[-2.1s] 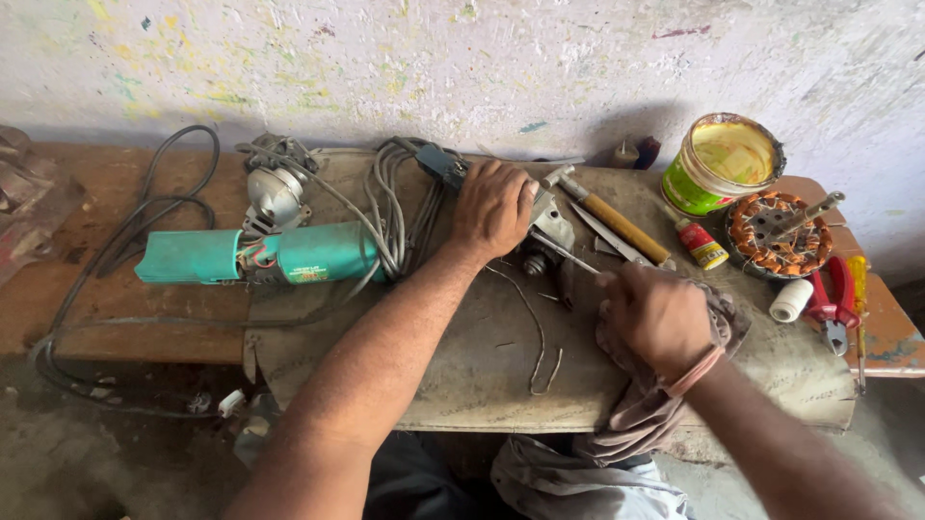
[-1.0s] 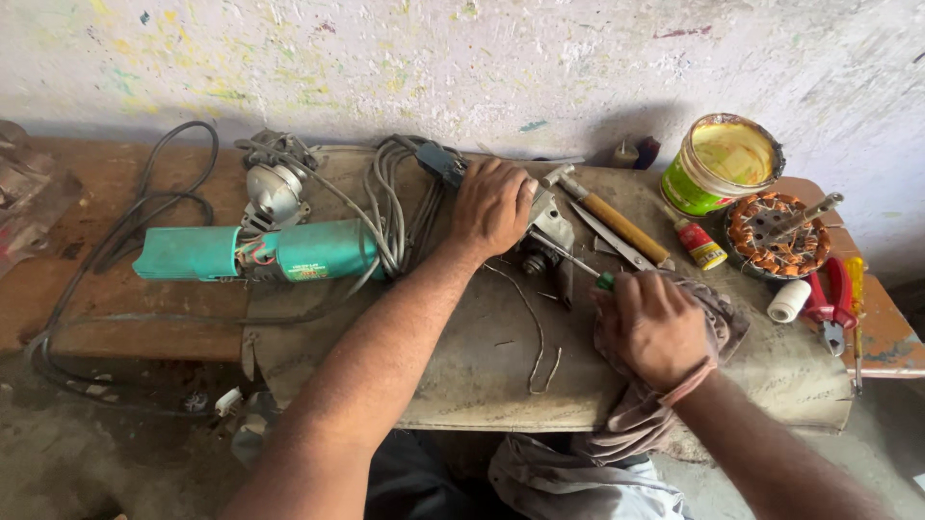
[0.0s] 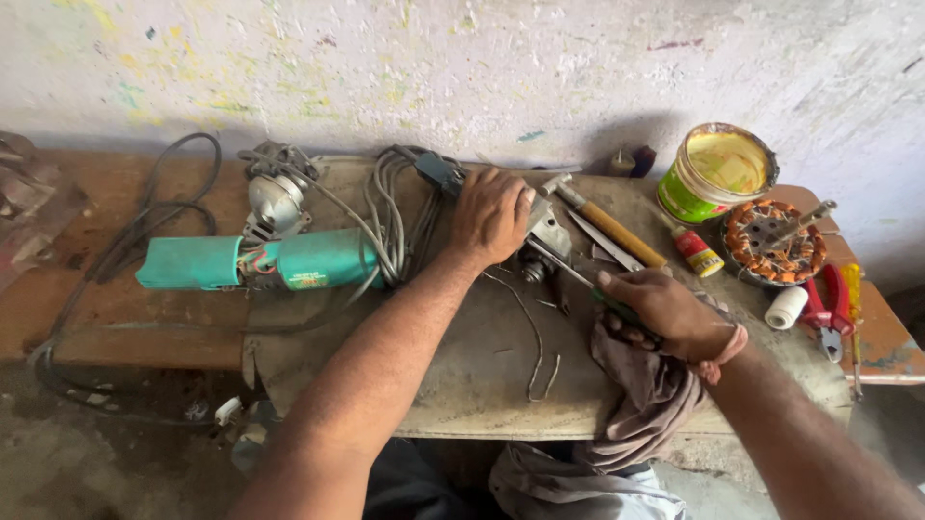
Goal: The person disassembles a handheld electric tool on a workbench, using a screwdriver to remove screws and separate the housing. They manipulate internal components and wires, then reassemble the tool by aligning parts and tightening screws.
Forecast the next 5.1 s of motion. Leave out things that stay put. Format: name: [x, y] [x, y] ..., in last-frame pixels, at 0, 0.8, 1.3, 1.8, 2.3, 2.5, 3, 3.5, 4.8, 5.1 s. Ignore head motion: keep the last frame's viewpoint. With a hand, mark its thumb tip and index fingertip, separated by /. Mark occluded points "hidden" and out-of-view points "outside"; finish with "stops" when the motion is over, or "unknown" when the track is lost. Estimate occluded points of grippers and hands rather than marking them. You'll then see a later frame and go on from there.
right hand: [602, 271]/[604, 294] [594, 300]/[609, 293] [598, 279]/[605, 310] [594, 294]/[608, 294] [593, 304]/[614, 293] [589, 292]/[611, 297] [595, 302]/[615, 288] [594, 284]/[604, 293] [582, 295]/[608, 292] [583, 292]/[608, 298]

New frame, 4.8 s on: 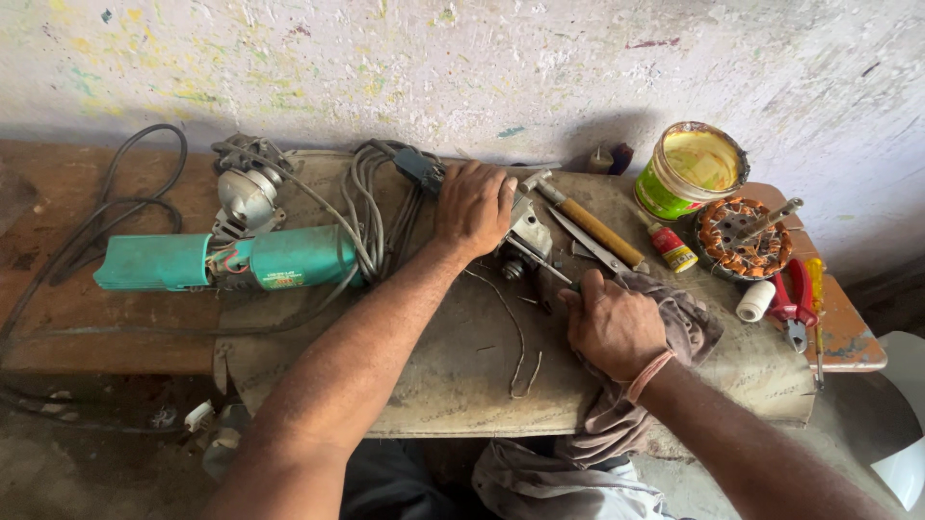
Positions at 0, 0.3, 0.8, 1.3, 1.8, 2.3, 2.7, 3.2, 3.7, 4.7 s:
dark blue angle grinder with metal head: [487, 207] [486, 206] [488, 208] [488, 205] [483, 203] [494, 194] [498, 190] [494, 190] [488, 188] [486, 187]
green-handled screwdriver: [572, 285] [572, 284] [573, 284] [606, 260] [558, 274] [554, 237] [563, 218] [558, 187] [585, 254] [701, 318]
left hand: [513, 180]/[505, 181] [513, 180]/[505, 181] [512, 179]/[503, 183] [497, 171]/[505, 159] [475, 162]/[487, 145] [492, 182]/[501, 159] [485, 198]/[508, 169] [504, 223]/[514, 159] [525, 219]/[510, 168] [590, 276]/[588, 259]
right hand: [565, 293]/[590, 289] [565, 290]/[590, 296] [564, 289]/[590, 305] [597, 279]/[605, 260] [517, 280]/[510, 262] [541, 257]/[525, 219] [535, 245]/[548, 176] [524, 219]/[541, 179] [537, 203]/[546, 227] [692, 286]/[687, 275]

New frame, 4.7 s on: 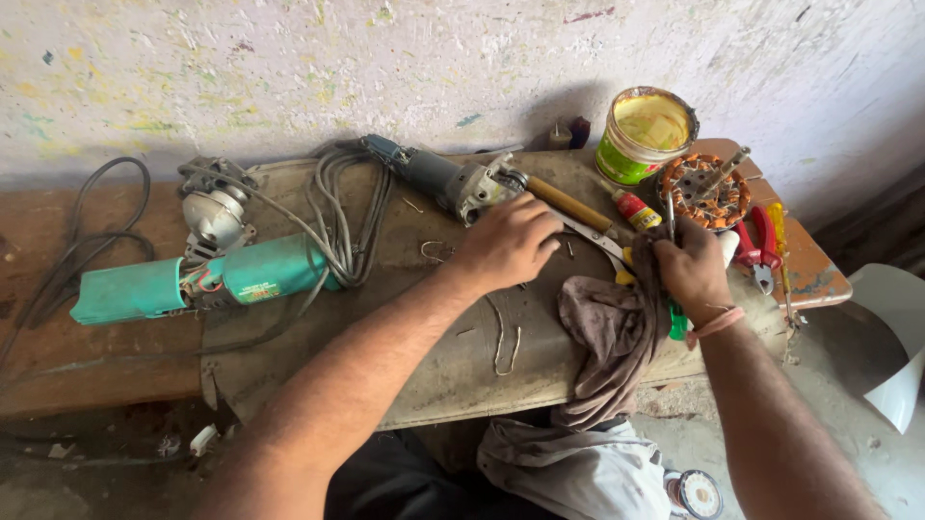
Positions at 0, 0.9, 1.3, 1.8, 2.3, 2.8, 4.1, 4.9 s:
green-handled screwdriver: [673, 274] [673, 267] [673, 262] [675, 269] [665, 236] [537, 251] [579, 226] [615, 233]
brownish cloth rag: [619, 332] [618, 327] [618, 324] [619, 326] [616, 327] [632, 316] [620, 332] [620, 332]
small brown folded scrap: [513, 259] [513, 259] [513, 259] [513, 259] [513, 259] [521, 253] [500, 281] hidden
left hand: [558, 248]/[554, 231] [528, 212]/[527, 215] [480, 211]/[479, 196] [471, 217]/[476, 191] [456, 203]/[451, 196] [463, 208]/[453, 207] [453, 203]/[445, 200] [478, 226]/[465, 220]
right hand: [660, 245]/[655, 235] [646, 237]/[655, 234] [648, 241]/[654, 231] [650, 243]/[657, 238] [624, 228]/[658, 214] [518, 267]/[534, 254] [555, 241]/[563, 208] [593, 194]/[606, 187]

